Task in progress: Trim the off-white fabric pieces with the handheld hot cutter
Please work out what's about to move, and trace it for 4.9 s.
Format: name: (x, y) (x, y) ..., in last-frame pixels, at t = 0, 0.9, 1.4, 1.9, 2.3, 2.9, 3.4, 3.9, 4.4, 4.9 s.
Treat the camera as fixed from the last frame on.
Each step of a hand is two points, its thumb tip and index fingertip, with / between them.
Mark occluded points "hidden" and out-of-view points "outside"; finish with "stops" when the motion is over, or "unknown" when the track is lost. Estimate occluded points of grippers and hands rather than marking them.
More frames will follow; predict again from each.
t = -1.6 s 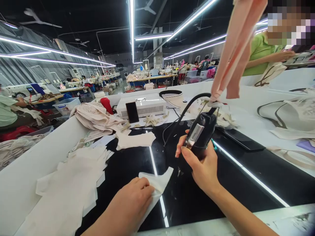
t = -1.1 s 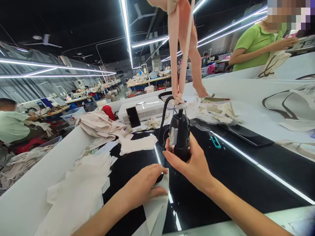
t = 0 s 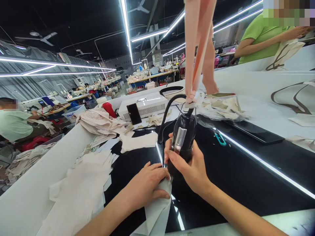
black handheld hot cutter: (183, 141) (183, 150) (188, 150) (191, 155) (208, 158) (207, 157) (179, 136) (178, 137) (181, 140) (188, 141)
off-white fabric piece: (157, 208) (158, 213) (164, 195) (159, 202) (161, 206) (163, 207) (164, 208) (165, 208) (164, 208) (167, 206)
left hand: (169, 201)/(170, 183) (171, 204)/(174, 178) (150, 202)/(164, 200) (158, 182)/(166, 177) (156, 186)/(164, 181) (157, 189)/(165, 185) (158, 189)/(165, 184) (159, 189)/(166, 184) (159, 189)/(165, 184) (168, 196)/(169, 192)
right hand: (165, 149)/(171, 146) (165, 159)/(168, 154) (166, 156)/(175, 150) (170, 162)/(175, 151) (184, 171)/(186, 153) (185, 168)/(184, 152) (162, 142)/(167, 134) (160, 144)/(166, 136) (163, 147)/(168, 138) (168, 147)/(174, 137)

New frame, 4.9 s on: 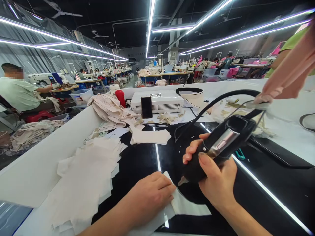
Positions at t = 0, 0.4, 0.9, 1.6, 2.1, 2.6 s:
black handheld hot cutter: (220, 146) (215, 148) (215, 150) (227, 156) (261, 173) (260, 172)
off-white fabric piece: (172, 205) (172, 206) (171, 206) (171, 204) (152, 191) (146, 193)
left hand: (174, 195)/(175, 192) (173, 197)/(175, 195) (171, 196)/(175, 196) (168, 196)/(173, 197) (184, 207)/(189, 207) (176, 209)/(186, 209)
right hand: (195, 147)/(199, 138) (191, 151)/(196, 140) (190, 153)/(196, 143) (199, 156)/(204, 146) (225, 175)/(227, 156) (222, 172)/(228, 161)

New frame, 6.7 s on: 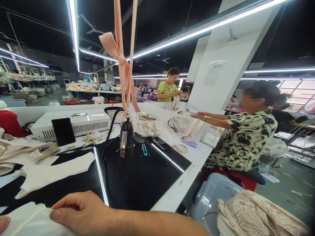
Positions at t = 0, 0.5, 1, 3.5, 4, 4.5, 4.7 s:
off-white fabric piece: (32, 222) (20, 215) (65, 169) (56, 175) stops
right hand: outside/(41, 221) (51, 199)/(71, 197) (89, 150)/(92, 152) outside unknown

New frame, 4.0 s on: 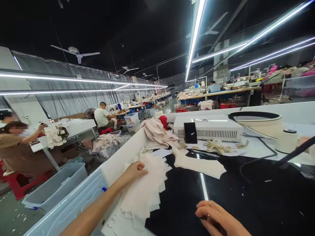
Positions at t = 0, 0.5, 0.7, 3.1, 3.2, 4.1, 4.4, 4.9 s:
off-white fabric piece: hidden (146, 181) (170, 191) (199, 221) (196, 213) (192, 208) (213, 228) (207, 222)

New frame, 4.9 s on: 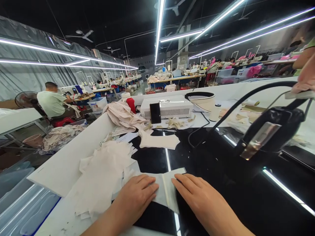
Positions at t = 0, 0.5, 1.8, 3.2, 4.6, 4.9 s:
black handheld hot cutter: (268, 138) (262, 136) hidden (207, 173) stops
left hand: (154, 193)/(159, 187) (184, 215)/(183, 208) (188, 215)/(190, 221) (179, 212)/(190, 215) stops
right hand: (189, 187)/(173, 183) (230, 156)/(252, 127) (208, 184)/(214, 156) (206, 184)/(214, 159) (206, 178)/(213, 157) (207, 181)/(214, 159)

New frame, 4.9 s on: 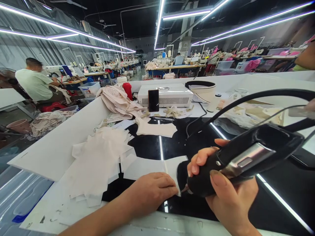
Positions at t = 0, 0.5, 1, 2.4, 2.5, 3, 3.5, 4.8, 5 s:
black handheld hot cutter: (244, 159) (244, 159) (241, 162) (252, 145) (251, 144) (248, 145) (254, 151) (240, 147) (248, 146)
off-white fabric piece: (157, 167) (158, 167) (157, 168) (141, 175) (141, 175) (140, 175) (140, 175) (144, 176) (145, 176)
left hand: (172, 191)/(180, 195) (172, 191)/(180, 194) (169, 189)/(181, 190) (189, 189)/(190, 186) (189, 188)/(190, 186) (188, 188)/(190, 186) (187, 189)/(189, 186) (180, 189)/(186, 190) (180, 189)/(186, 189)
right hand: (208, 166)/(215, 145) (209, 163)/(217, 144) (206, 168)/(215, 147) (220, 147)/(227, 138) (220, 147)/(228, 136) (219, 147)/(227, 137) (221, 154)/(229, 140) (207, 148)/(219, 137) (214, 148)/(225, 137)

